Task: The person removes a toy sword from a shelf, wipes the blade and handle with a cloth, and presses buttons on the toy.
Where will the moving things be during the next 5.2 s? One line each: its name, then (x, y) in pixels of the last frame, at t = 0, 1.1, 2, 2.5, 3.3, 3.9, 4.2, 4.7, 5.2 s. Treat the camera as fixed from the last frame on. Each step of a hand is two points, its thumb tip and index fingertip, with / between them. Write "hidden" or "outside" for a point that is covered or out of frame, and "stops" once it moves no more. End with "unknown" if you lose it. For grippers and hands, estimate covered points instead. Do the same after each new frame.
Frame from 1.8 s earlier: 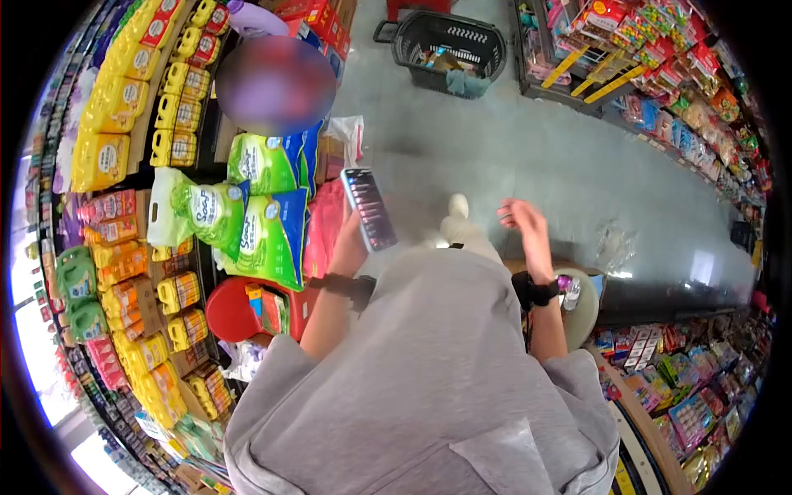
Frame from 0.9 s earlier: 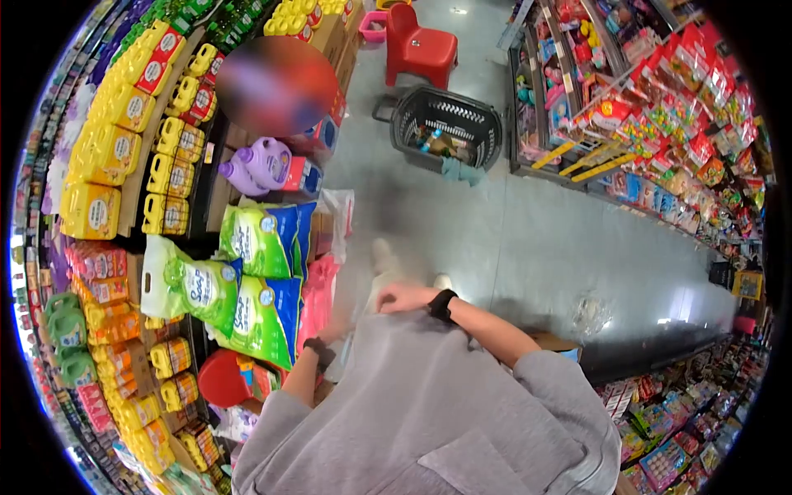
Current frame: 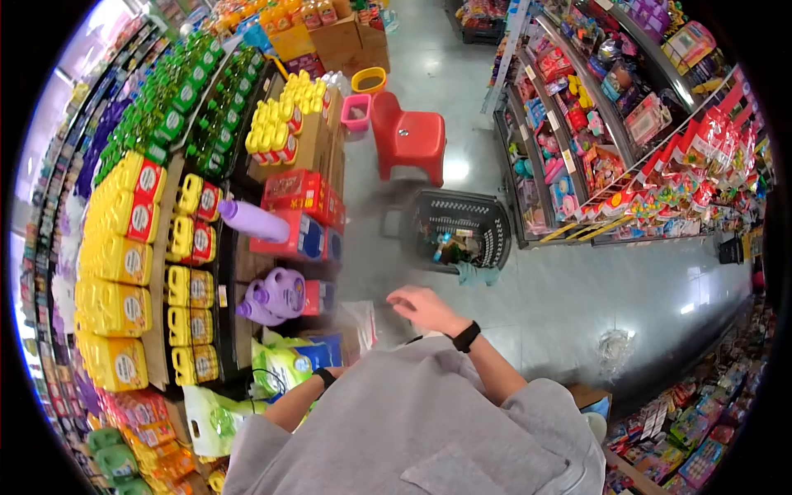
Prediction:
left hand: (369, 378)/(374, 376) (325, 248)/(326, 255) (312, 203)/(312, 212) (329, 149)/(338, 152) (337, 105)/(339, 109) (378, 100)/(381, 106) (422, 104)/(418, 106) (471, 87)/(468, 91) (493, 52)/(492, 56)
right hand: (398, 307)/(393, 299) outside outside outside outside outside (527, 12)/(529, 13) (513, 187)/(507, 192) (526, 171)/(522, 171)

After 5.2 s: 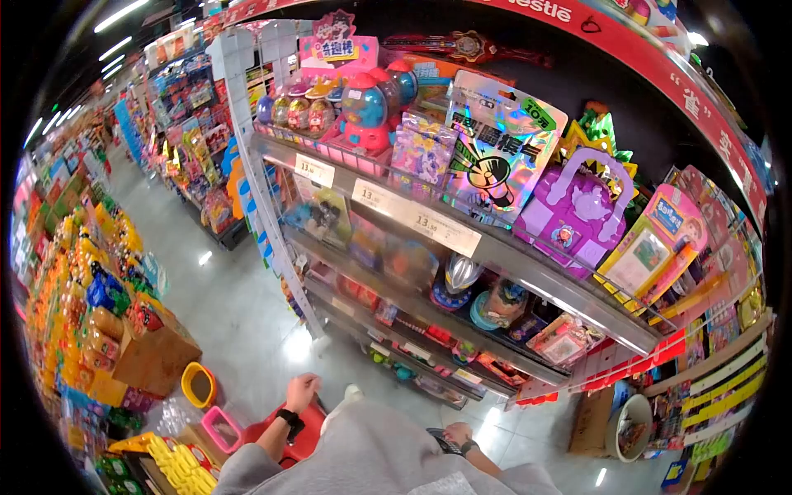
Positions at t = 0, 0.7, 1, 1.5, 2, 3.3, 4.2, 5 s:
left hand: (316, 379)/(318, 381) (322, 329)/(327, 327) (333, 309)/(339, 307) (354, 317)/(365, 311) (320, 360)/(319, 362) (296, 373)/(301, 380) (290, 376)/(293, 379) (287, 370)/(289, 371)
right hand: (446, 427)/(444, 430) (412, 434)/(410, 436) (429, 402)/(424, 406) (519, 346)/(513, 337) (444, 41)/(445, 34) (505, 51)/(502, 30) (509, 62)/(504, 44) (525, 43)/(530, 35)

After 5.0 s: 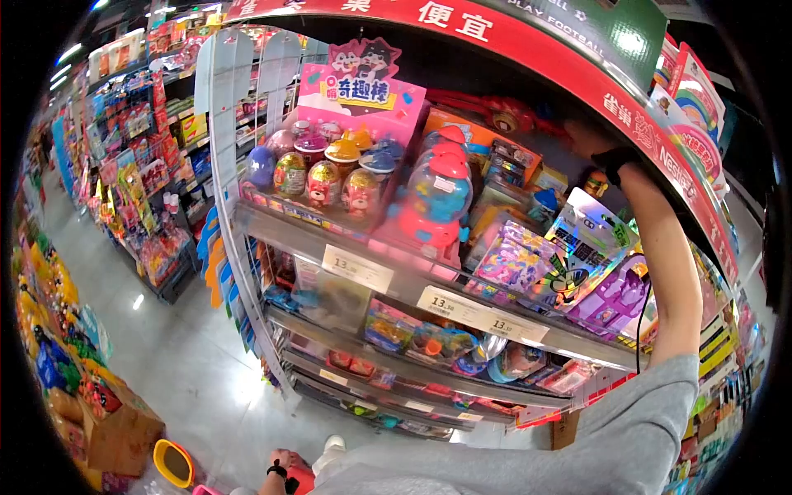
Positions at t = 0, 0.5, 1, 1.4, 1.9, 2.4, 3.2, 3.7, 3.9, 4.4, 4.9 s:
red toy sword with gold emblem: (497, 113) (511, 115) (530, 127) (541, 125) (552, 124) (583, 141) (637, 200) (649, 358) (637, 403) outside outside
left hand: (288, 451)/(289, 451) (283, 431)/(285, 431) (392, 427)/(399, 407) (479, 416)/(519, 389) (562, 324)/(592, 298) (573, 291)/(596, 266) (579, 302)/(609, 288) (577, 429)/(587, 431) (565, 454)/(572, 455) (517, 469)/(526, 471) (414, 436)/(417, 434)
right hand: (569, 124)/(571, 114) (583, 129)/(583, 123) (598, 148)/(598, 145) (606, 150)/(613, 146) (622, 167)/(617, 154) (639, 200)/(643, 190) (688, 263)/(695, 243) (688, 387)/(698, 366) (659, 441)/(670, 426) outside outside

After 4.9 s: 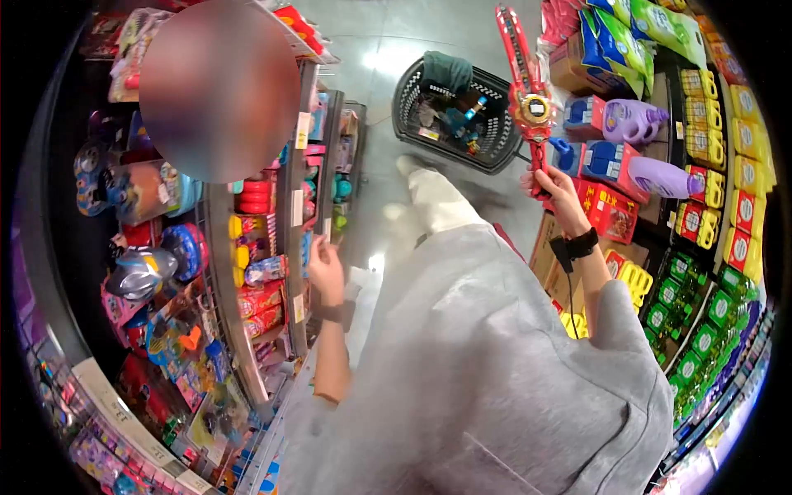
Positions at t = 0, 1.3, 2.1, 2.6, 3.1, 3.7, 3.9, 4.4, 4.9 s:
red toy sword with gold emblem: (528, 89) (469, 79) (443, 83) (420, 97) (416, 151) (406, 174) (394, 178) (375, 178) (382, 171)
left hand: (328, 244)/(325, 236) (406, 240)/(392, 231) (408, 218)/(390, 203) (405, 223)/(391, 211) (425, 193)/(421, 184) (437, 202)/(437, 197) (421, 212)/(420, 206) (408, 204)/(406, 200) (411, 198)/(405, 191)
right hand: (540, 171)/(528, 170) (487, 113)/(482, 117) (459, 115)/(456, 116) (447, 128)/(444, 131) (455, 183)/(452, 186) (445, 212)/(444, 208) (452, 175)/(452, 176) (430, 117)/(429, 113) (424, 114)/(422, 106)

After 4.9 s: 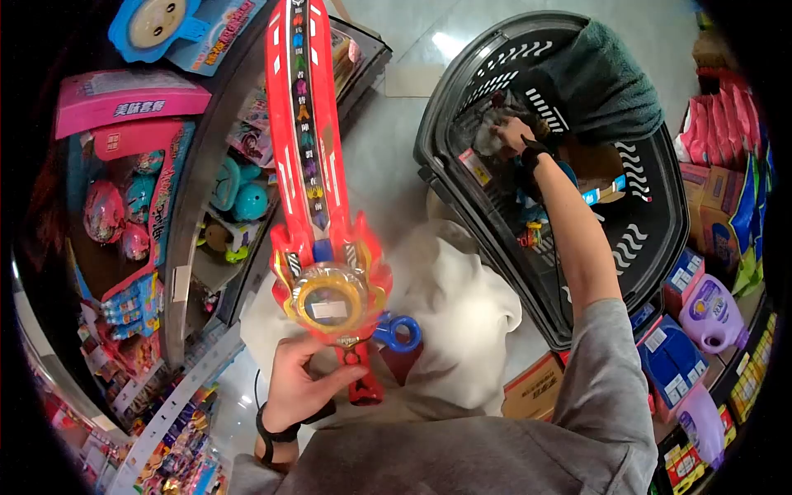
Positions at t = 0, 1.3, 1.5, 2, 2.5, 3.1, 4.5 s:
red toy sword with gold emblem: (321, 241) (392, 376) (370, 434) (306, 432) (329, 446) (416, 494) (415, 479)
light grey cloth: (494, 131) outside outside outside outside outside hidden
left hand: (357, 373)/(352, 341) (378, 441)/(382, 422) (370, 463)/(373, 449) (330, 464)/(335, 450) (339, 445)/(324, 441) (345, 455)/(330, 458) (331, 456)/(315, 464)
right hand: (492, 131)/(495, 113) outside outside (285, 486)/outside outside outside unknown

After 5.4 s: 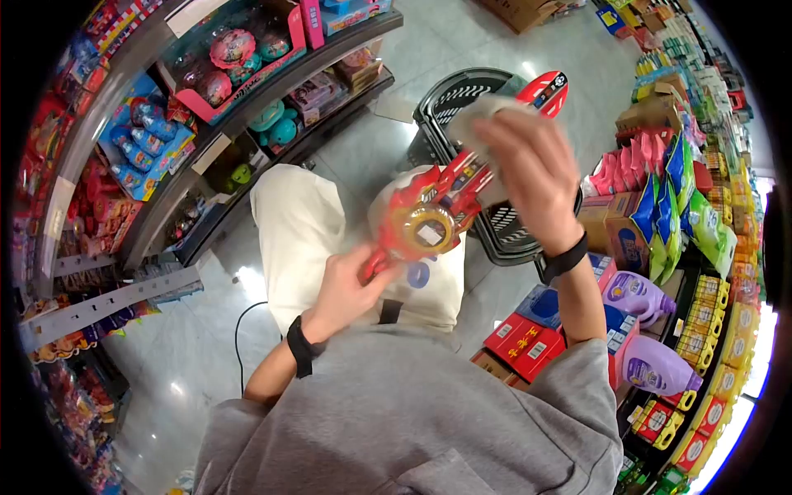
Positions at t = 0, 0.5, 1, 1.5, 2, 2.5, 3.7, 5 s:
red toy sword with gold emblem: (448, 202) (448, 206) (456, 211) (452, 206) (446, 200) (446, 212) (427, 201) (415, 216)
light grey cloth: (483, 127) (472, 155) (570, 128) (515, 184) (473, 202) (523, 151) (483, 136) (590, 91)
left hand: (397, 268)/(380, 262) (395, 273)/(385, 262) (406, 277)/(391, 271) (402, 270)/(387, 263) (406, 271)/(392, 270) (405, 284)/(385, 290) (392, 278)/(383, 277) (385, 287)/(381, 277)
right hand: (501, 157)/(486, 124) (492, 179)/(481, 152) (584, 107)/(591, 85) (530, 192)/(517, 170) (478, 224)/(469, 205) (534, 155)/(524, 137) (502, 166)/(488, 146) (617, 79)/(620, 57)

